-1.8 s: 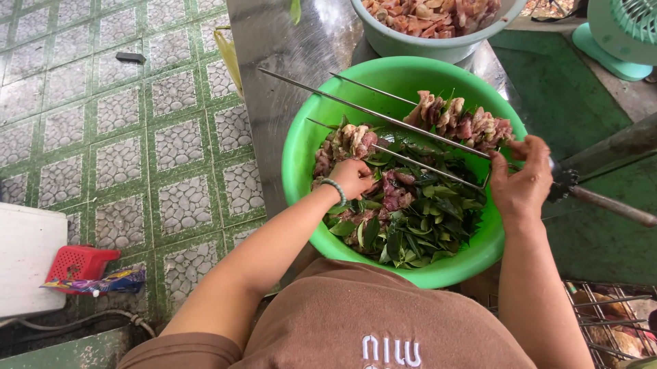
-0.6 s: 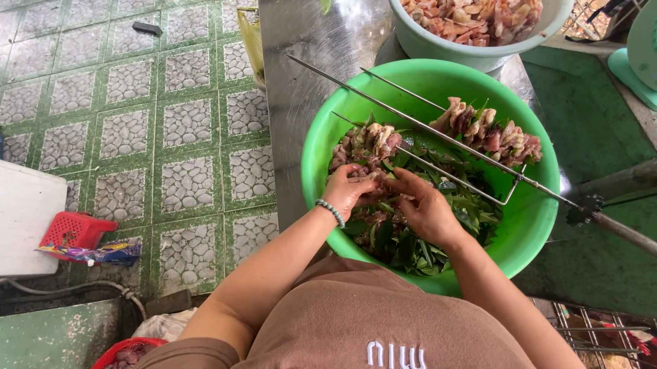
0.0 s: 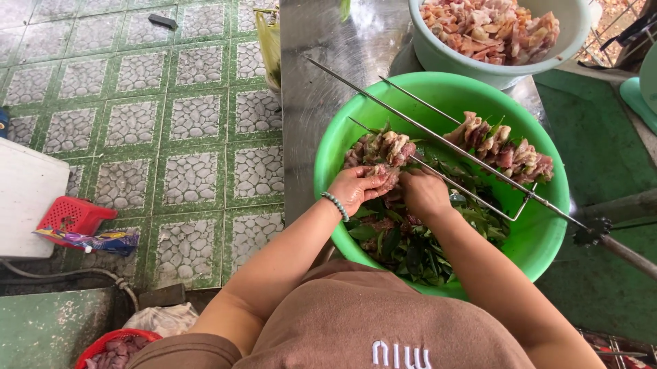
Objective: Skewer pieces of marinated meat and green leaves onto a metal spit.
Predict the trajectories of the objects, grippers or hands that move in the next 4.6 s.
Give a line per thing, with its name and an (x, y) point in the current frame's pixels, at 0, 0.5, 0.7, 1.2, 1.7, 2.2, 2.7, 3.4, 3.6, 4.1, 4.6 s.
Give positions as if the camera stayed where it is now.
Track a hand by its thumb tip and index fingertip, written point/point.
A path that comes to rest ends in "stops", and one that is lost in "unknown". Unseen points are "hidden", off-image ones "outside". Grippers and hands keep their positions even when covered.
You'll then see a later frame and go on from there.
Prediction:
left hand: (381, 178)/(385, 172) (385, 177)/(394, 165) (383, 169)/(387, 163) (376, 171)/(377, 168) (377, 174)/(369, 163) (380, 176)/(379, 167) (386, 186)/(388, 178) (385, 172)/(386, 174) (377, 157)/(393, 172) (386, 178)/(385, 175) (384, 174)/(381, 166)
right hand: (408, 187)/(403, 181) (404, 174)/(403, 170) (396, 170)/(394, 164) (402, 195)/(401, 189) (399, 201)/(395, 186) (409, 199)/(401, 191) (399, 186)/(401, 178) (400, 196)/(401, 183) (410, 183)/(408, 173) (397, 182)/(396, 168) (396, 191)/(391, 175)

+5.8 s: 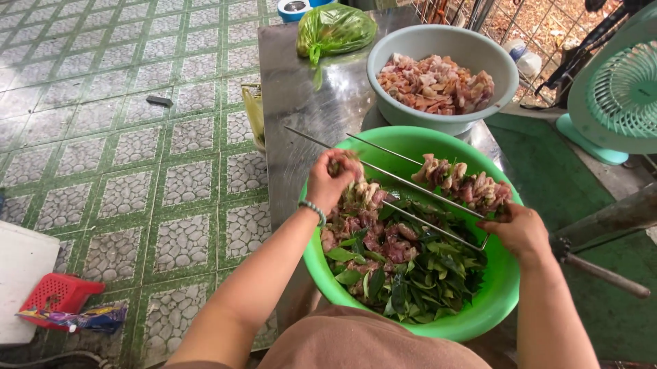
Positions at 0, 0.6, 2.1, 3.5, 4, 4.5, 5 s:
three-pronged metal spit: (452, 203) (467, 207) (461, 210) (460, 200) stops
folded bundle of pale meat and leaves: (346, 163) (339, 133) (426, 167) (422, 157) stops
folded bundle of red meat and leaves: hidden hidden (399, 247) (394, 238) (390, 233) (393, 230) (396, 237)
left hand: (357, 176)/(351, 159) (346, 129)/(336, 133) (419, 185)/(431, 150) (382, 236)/(388, 233) (383, 229)/(386, 227) (386, 225)/(391, 217) (385, 232)/(391, 230)
right hand: (483, 227)/(493, 212) (495, 226)/(513, 207) (485, 226)/(506, 214) (442, 227)/(448, 206) (401, 236)/(399, 225) (391, 242)/(395, 224) (422, 231)/(427, 220)

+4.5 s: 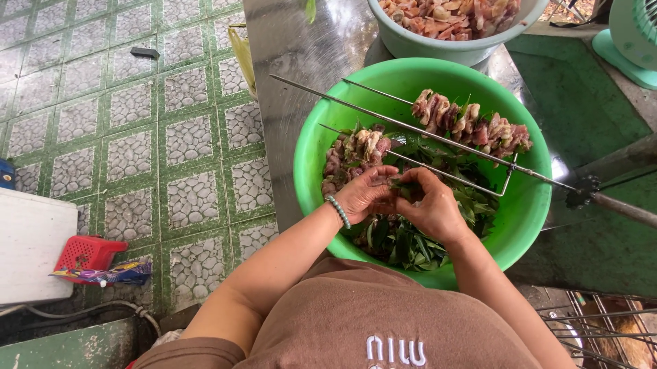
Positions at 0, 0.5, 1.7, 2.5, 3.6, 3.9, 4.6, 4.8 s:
folded bundle of red meat and leaves: (397, 191) (401, 198) (400, 194) (385, 183) (378, 181) (372, 174) (371, 177) (380, 190)
left hand: (391, 186)/(395, 176) (390, 192)/(397, 189) (386, 189)/(400, 184) (385, 181)/(390, 175) (382, 180)/(383, 173) (374, 175)/(369, 167) (371, 177)/(370, 169) (383, 186)/(393, 178)
right hand: (396, 204)/(399, 184) (429, 188)/(433, 176) (423, 194)/(416, 179) (407, 196)/(399, 180) (400, 185)/(393, 178) (390, 198)/(389, 187) (411, 191)/(402, 191) (406, 177)/(398, 180)

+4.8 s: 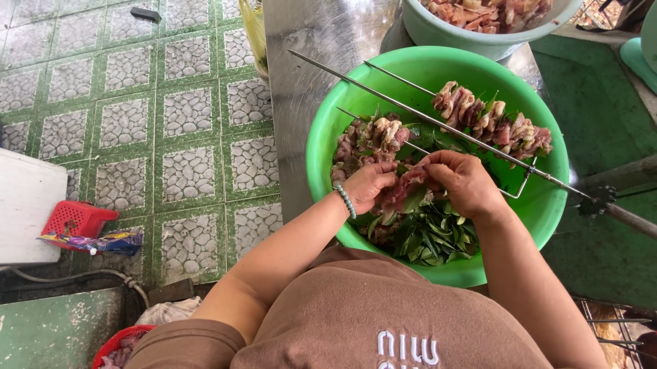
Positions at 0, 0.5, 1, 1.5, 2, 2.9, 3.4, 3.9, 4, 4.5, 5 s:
three-pronged metal spit: (490, 149) (490, 149) (490, 149) (490, 149) (490, 149) (490, 149) (493, 151) (506, 156) stops
folded bundle of red meat and leaves: (396, 181) (404, 184) (408, 185) (403, 186) (395, 182) (390, 169) (362, 95) (356, 76) (356, 77) (373, 77) (384, 80)
left hand: (398, 177)/(409, 170) (398, 177)/(408, 180) (402, 181)/(408, 179) (399, 175)/(405, 179) (394, 169)/(405, 173) (391, 166)/(390, 158) (362, 88)/(350, 85) (366, 70)/(351, 72) (365, 74)/(350, 72) (379, 81)/(366, 74) (394, 83)/(379, 78)
right hand: (426, 170)/(416, 172) (437, 156)/(429, 156) (431, 191)/(418, 166) (413, 182)/(416, 168) (408, 191)/(399, 174) (511, 158)/(521, 142) (521, 171)/(527, 162) (532, 175)/(551, 148) stops

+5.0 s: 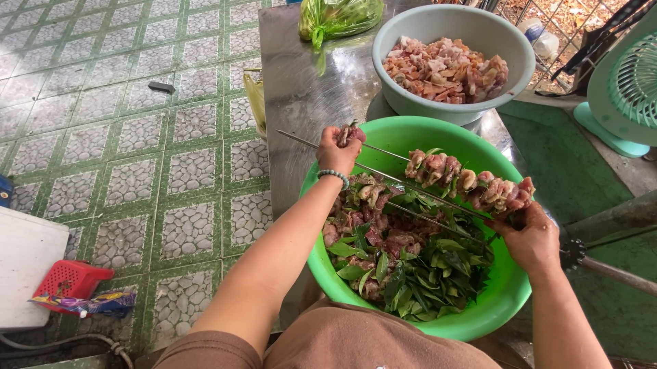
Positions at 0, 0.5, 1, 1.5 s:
three-pronged metal spit: (458, 206) (446, 202) (454, 191) (449, 193)
folded bundle of red meat and leaves: (351, 135) (400, 157) (404, 147) (404, 147)
left hand: (361, 138)/(348, 133) (398, 165)/(388, 146) (379, 220)/(384, 220) (391, 230)/(393, 213)
right hand: (491, 222)/(506, 197) (477, 219)/(504, 207) (485, 207)/(513, 196) (479, 209)/(505, 194)

